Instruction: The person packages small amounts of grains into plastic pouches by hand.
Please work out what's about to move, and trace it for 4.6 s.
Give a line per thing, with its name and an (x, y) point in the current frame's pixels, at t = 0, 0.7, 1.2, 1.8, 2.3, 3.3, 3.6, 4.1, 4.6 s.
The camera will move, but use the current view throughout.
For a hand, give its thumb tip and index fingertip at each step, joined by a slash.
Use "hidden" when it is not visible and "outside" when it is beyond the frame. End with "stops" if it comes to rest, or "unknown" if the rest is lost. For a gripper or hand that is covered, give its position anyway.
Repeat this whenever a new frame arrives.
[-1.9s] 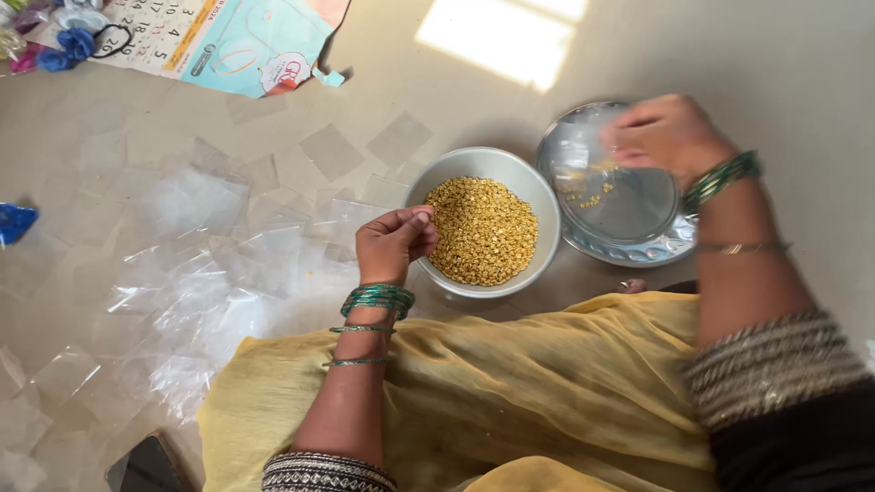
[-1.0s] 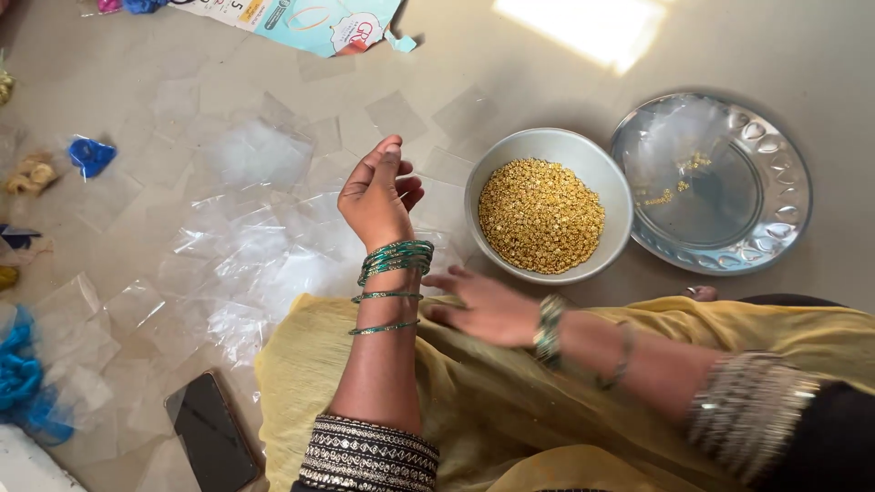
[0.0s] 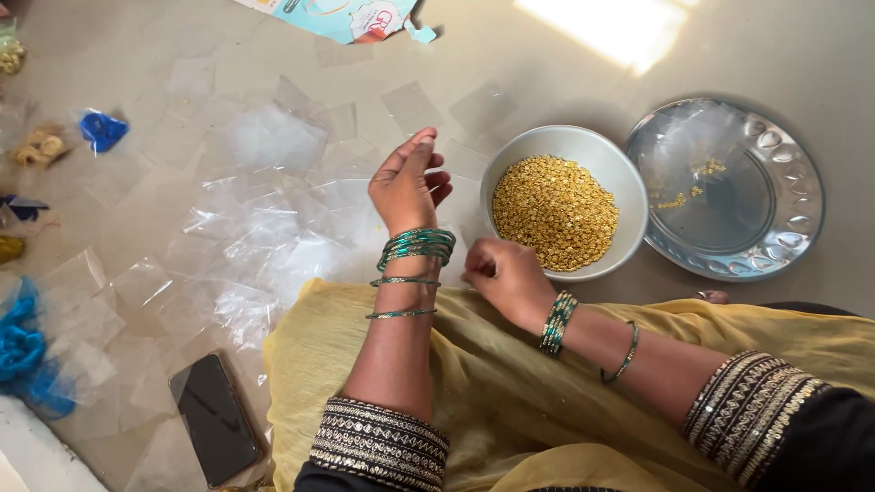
small clear plastic pouch: (458, 271) (497, 265) (492, 255) (481, 256) (492, 228) (552, 181) (549, 179) (540, 186) (541, 189)
left hand: (425, 140)/(430, 133) (470, 178)/(475, 176) (463, 186)/(474, 185) (480, 252)/(480, 221) (485, 206)/(480, 210) (529, 193)/(524, 190) (529, 197)/(515, 196) (521, 203)/(504, 203) (526, 207)/(506, 207)
right hand: (466, 276)/(471, 266) (502, 244)/(478, 229) (511, 241)/(492, 221) (504, 237)/(491, 232) (503, 229)/(501, 209) (585, 181)/(585, 188) (535, 235)/(543, 232) (575, 196)/(568, 194) (573, 176)/(559, 167)

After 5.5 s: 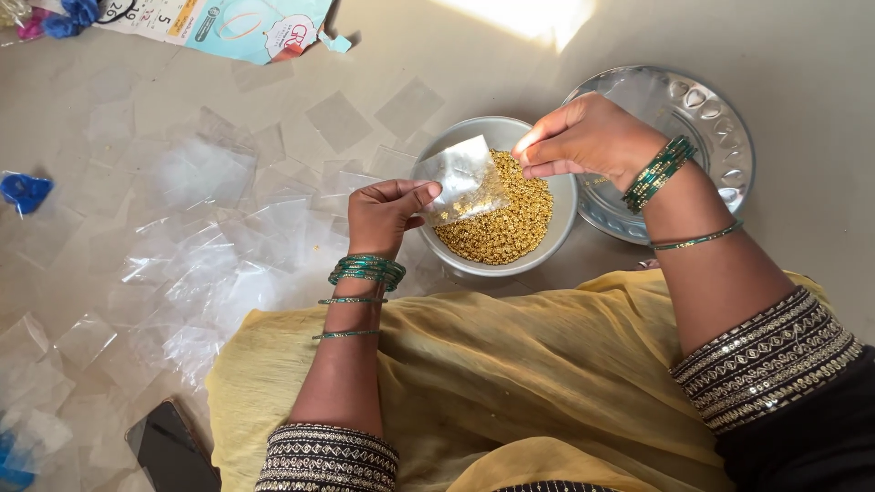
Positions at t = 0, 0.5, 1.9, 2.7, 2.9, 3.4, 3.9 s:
small clear plastic pouch: (461, 180) (454, 183) (453, 184) (609, 153) (603, 146) stops
left hand: (433, 186)/(430, 188) (434, 188)/(428, 194) (433, 192)/(429, 197) (427, 182)/(425, 179) (419, 176)/(417, 172) (353, 152)/(358, 154) (375, 157)/(381, 158)
right hand: (528, 153)/(518, 150) (523, 165)/(513, 159) (513, 182)/(499, 174) (638, 158)/(637, 157) (649, 124)/(654, 117) (399, 310)/(384, 283) (430, 277)/(423, 266)

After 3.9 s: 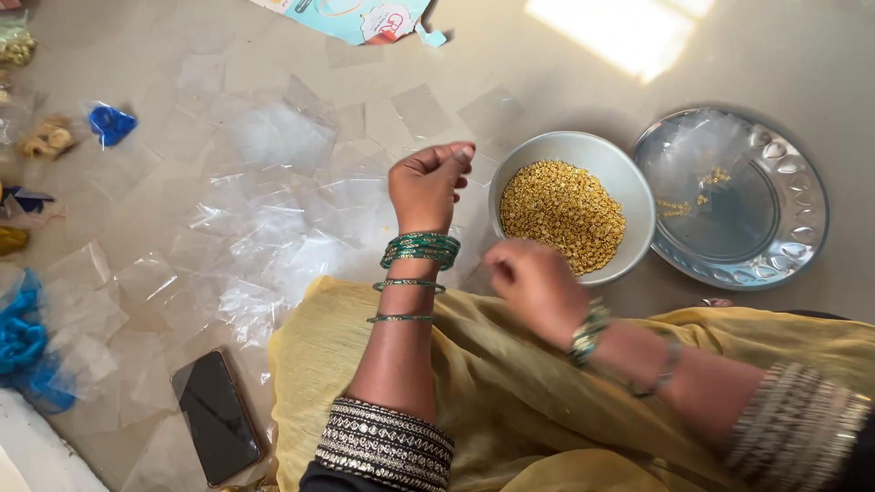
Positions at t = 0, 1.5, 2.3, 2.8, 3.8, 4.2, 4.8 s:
small clear plastic pouch: (477, 277) (545, 214) (546, 188) (560, 209) (569, 225) stops
left hand: (466, 149)/(471, 150) (526, 211)/(527, 211) (525, 185)/(513, 203) (533, 200)/(523, 199) (543, 213)/(537, 209) stops
right hand: (495, 275)/(489, 263) (565, 189)/(553, 184) (579, 206)/(571, 206) (609, 162)/(589, 160) (597, 179)/(578, 175) (594, 184)/(577, 183) (593, 180)/(575, 182)

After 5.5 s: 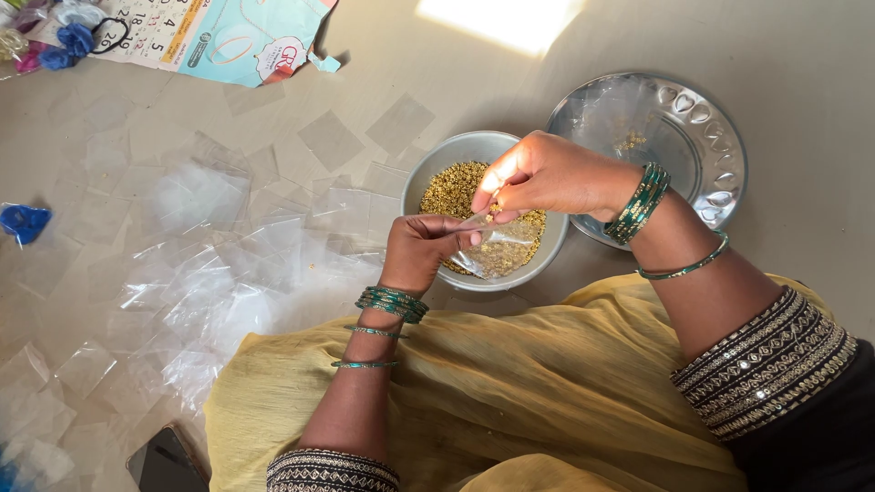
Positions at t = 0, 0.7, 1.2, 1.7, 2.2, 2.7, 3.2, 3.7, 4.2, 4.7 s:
small clear plastic pouch: (494, 246) (489, 239) (486, 238) (485, 239) (484, 232) (488, 224) (487, 225) (487, 222) (483, 212) (467, 204)
left hand: (475, 238)/(475, 228) (463, 225)/(465, 217) (458, 222)/(460, 215) (458, 222)/(460, 215) (462, 222)/(463, 209) (464, 221)/(466, 221) (464, 223)/(463, 216) (458, 215)/(457, 220) (454, 212)/(455, 207) (436, 203)/(433, 198)
right hand: (499, 200)/(478, 209) (494, 210)/(477, 199) (494, 210)/(478, 195) (493, 209)/(479, 199) (489, 200)/(486, 200) (499, 195)/(492, 191) (501, 201)/(486, 189) (501, 191)/(488, 182) (516, 156)/(504, 151) (506, 212)/(478, 196)

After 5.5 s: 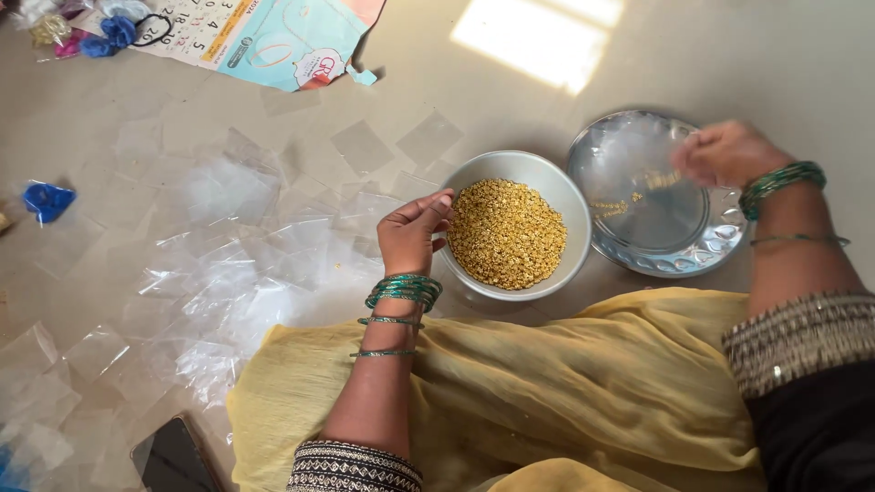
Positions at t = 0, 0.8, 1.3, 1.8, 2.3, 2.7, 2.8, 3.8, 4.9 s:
small clear plastic pouch: (656, 161) (634, 180) stops
small clear plastic pouch: hidden hidden hidden (427, 301) (465, 237) (485, 206) (473, 197) (485, 202) (487, 219)
left hand: (446, 198)/(449, 194) (377, 163)/(383, 162) (359, 162)/(364, 156) (373, 167)/(380, 162) (426, 188)/(439, 185) (458, 209)/(472, 199) (472, 223)/(479, 207) (481, 213)/(462, 217) (480, 235)/(466, 237)
right hand: (680, 149)/(670, 155) (476, 253)/(456, 244) (417, 304)/(411, 291) (413, 316)/(410, 279) (489, 217)/(477, 210) (509, 187)/(499, 184) (503, 187)/(493, 182) (493, 267)/(509, 251) (507, 207)/(493, 199)

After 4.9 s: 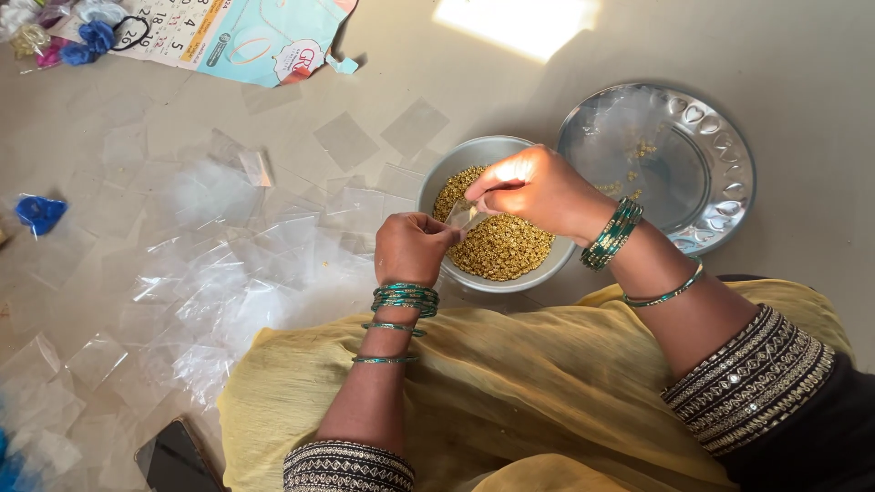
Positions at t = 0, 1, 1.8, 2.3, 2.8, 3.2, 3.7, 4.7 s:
small clear plastic pouch: (466, 216) (458, 203) (462, 204) (462, 204) (462, 195) (619, 175) (609, 181) (616, 169)
left hand: (462, 232)/(448, 235) (450, 216)/(447, 212) (455, 222)/(446, 220) (455, 221)/(448, 219) (456, 218)/(457, 212) (428, 195)/(440, 205) (445, 217)/(446, 193) (453, 224)/(446, 219)
right hand: (484, 204)/(469, 196) (511, 156)/(495, 151) (492, 186)/(475, 179) (495, 174)/(479, 173) (491, 192)/(481, 193) (628, 163)/(634, 172) (594, 126)/(587, 119) (506, 202)/(500, 201)

